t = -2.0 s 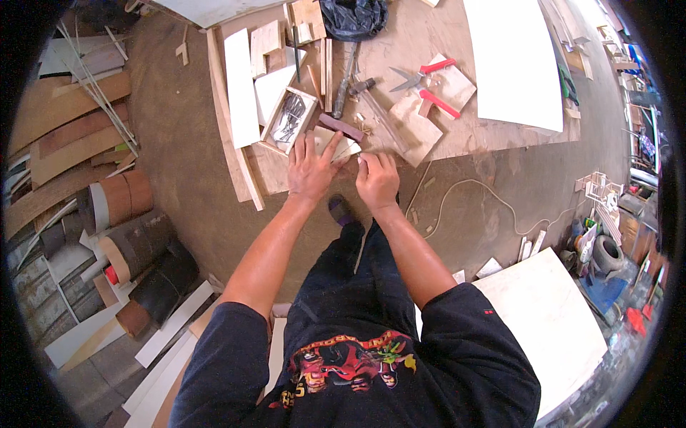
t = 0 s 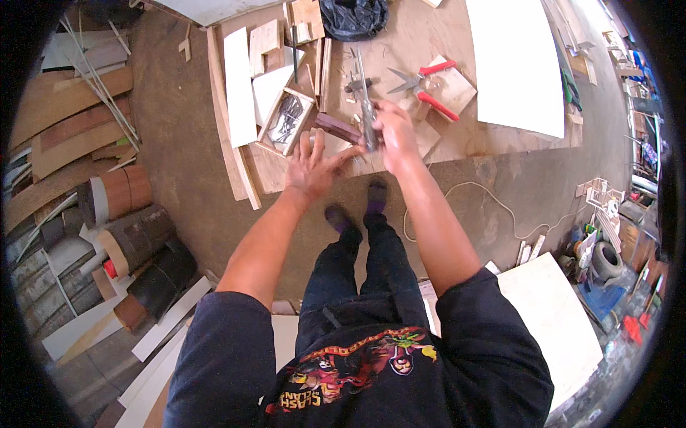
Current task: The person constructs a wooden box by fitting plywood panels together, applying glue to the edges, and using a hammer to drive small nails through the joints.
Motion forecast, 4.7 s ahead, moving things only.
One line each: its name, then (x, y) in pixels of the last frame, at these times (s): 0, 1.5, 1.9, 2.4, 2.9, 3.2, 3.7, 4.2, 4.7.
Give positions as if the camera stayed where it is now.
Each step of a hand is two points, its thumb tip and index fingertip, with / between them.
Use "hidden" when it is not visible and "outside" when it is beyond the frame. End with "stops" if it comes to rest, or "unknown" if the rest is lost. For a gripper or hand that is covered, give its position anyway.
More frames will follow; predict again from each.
long screwdriver with dark handle: (366, 104) (377, 189) (377, 190) (378, 190) (377, 191) (373, 197) (377, 195) (376, 191) (374, 196)
small plywood workpiece: (333, 150) (329, 137) stops
left hand: (336, 165)/(356, 144) (334, 149)/(352, 132) stops
right hand: (372, 119)/(362, 104) (388, 218)/(390, 203) (387, 219)/(389, 204) (387, 218)/(389, 203) (388, 222)/(390, 208) (389, 226)/(385, 210) (386, 224)/(387, 211) stops

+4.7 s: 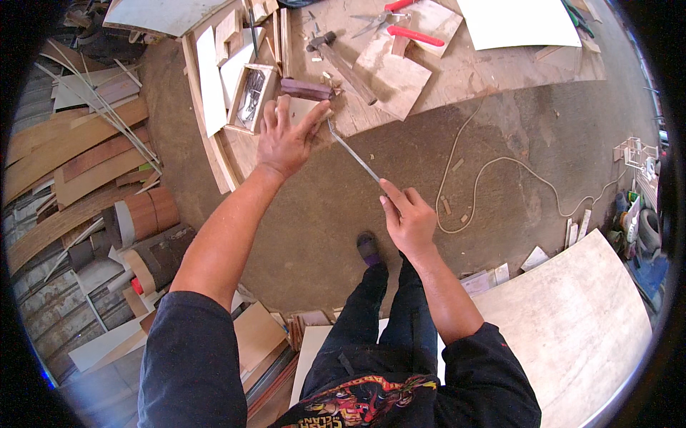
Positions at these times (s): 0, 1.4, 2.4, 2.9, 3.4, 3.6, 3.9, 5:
long screwdriver with dark handle: (370, 171) (376, 169) (349, 113) (320, 80) (333, 94) stops
small plywood workpiece: (303, 112) (303, 112) (313, 116) stops
left hand: (315, 128)/(329, 104) (316, 127)/(329, 103) (322, 132)/(334, 103) (326, 134)/(337, 108) (331, 142)/(341, 112) stops
right hand: (386, 198)/(384, 180) (389, 198)/(388, 179) (368, 148)/(375, 129) (348, 112)/(352, 98) (326, 60)/(317, 56) (325, 60)/(322, 59) (323, 60)/(322, 59) (318, 66)/(320, 62)

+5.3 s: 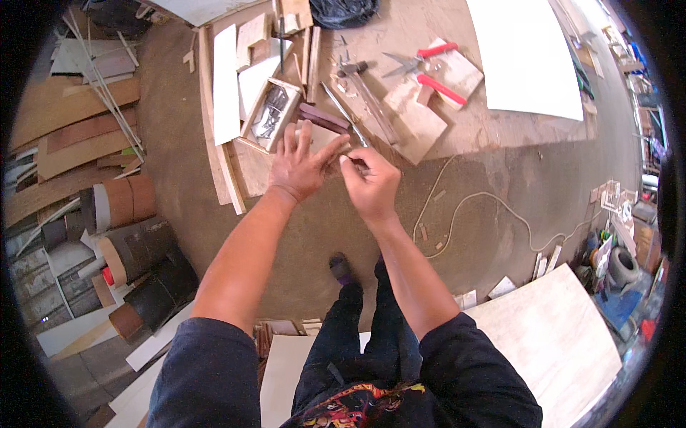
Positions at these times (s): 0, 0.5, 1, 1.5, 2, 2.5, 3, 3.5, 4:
long screwdriver with dark handle: (354, 126) (354, 126) (354, 126) (354, 126) (354, 126) (354, 126) (368, 132) (393, 198) (393, 205)
right hand: (348, 159)/(352, 159) (356, 164)/(359, 162) (358, 154)/(359, 148) (355, 154)/(357, 150) (355, 153)/(355, 151) (348, 153)/(352, 148) (382, 154)/(388, 147) (405, 224)/(408, 204) (408, 233)/(409, 214)

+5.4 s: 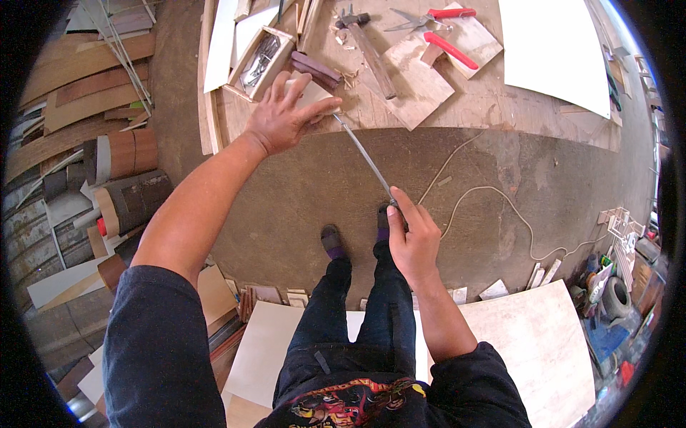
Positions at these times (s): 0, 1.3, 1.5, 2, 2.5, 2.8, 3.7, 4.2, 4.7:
long screwdriver with dark handle: (375, 171) (376, 171) (375, 171) (376, 171) (376, 170) (358, 163) (384, 182) (365, 184) (366, 184)
left hand: (317, 119)/(337, 100) (317, 118)/(338, 100) (316, 118)/(337, 100) (317, 119)/(337, 100) (317, 118)/(337, 101) (318, 124)/(340, 105) (321, 128)/(344, 120) (325, 125)/(336, 116) (322, 126)/(339, 115)
right hand: (391, 210)/(395, 188) (390, 210)/(395, 189) (391, 211)/(394, 189) (391, 211)/(394, 189) (393, 209)/(396, 187) (379, 197)/(377, 176) (396, 213)/(399, 195) (375, 216)/(380, 196) (375, 216)/(379, 197)

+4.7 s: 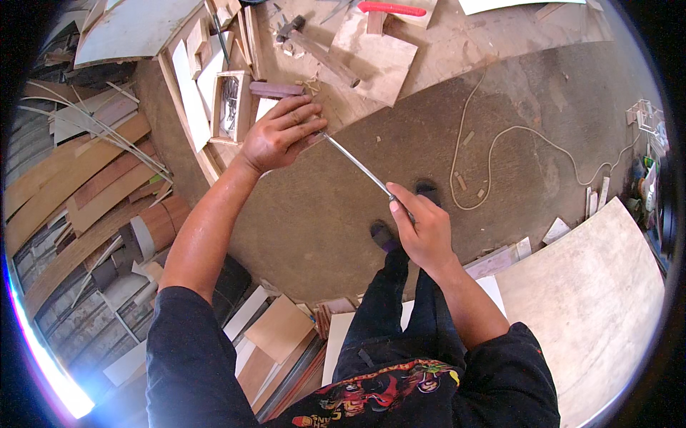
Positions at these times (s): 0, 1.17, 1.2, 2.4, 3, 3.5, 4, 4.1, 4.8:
long screwdriver with dark handle: (373, 178) (377, 175) (377, 175) (385, 168) (382, 164) (382, 159) (380, 157) (380, 159) (374, 164)
left hand: (313, 138)/(322, 122) (307, 132)/(322, 109) (307, 132)/(322, 109) (308, 130)/(324, 109) (308, 133)/(325, 109) (310, 135)/(326, 109) (312, 130)/(312, 106) (311, 129)/(312, 107) (309, 122)/(310, 102)
right hand: (394, 205)/(392, 185) (398, 200)/(395, 182) (398, 200)/(395, 182) (404, 194)/(408, 176) (405, 187)/(407, 176) (408, 182)/(414, 171) (407, 180)/(412, 170) (405, 181)/(411, 171) (396, 189)/(402, 178)

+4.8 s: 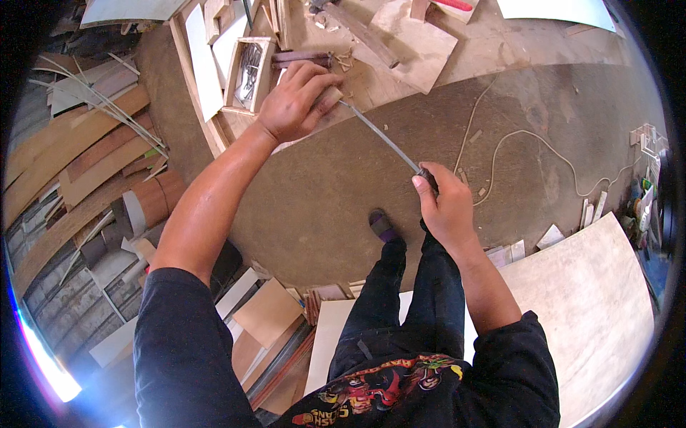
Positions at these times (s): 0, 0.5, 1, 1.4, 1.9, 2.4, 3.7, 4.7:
long screwdriver with dark handle: (398, 150) (398, 150) (401, 146) (375, 159) (382, 162) (383, 162) (367, 165) (379, 163)
left hand: (333, 100)/(338, 79) (335, 101)/(336, 80) (333, 100)/(342, 85) stops
right hand: (418, 178)/(424, 167) (419, 178)/(427, 166) (422, 174)/(430, 159) (400, 186)/(404, 170) (404, 200)/(401, 174) (401, 200)/(399, 175) (381, 200)/(380, 189) (397, 180)/(398, 174)

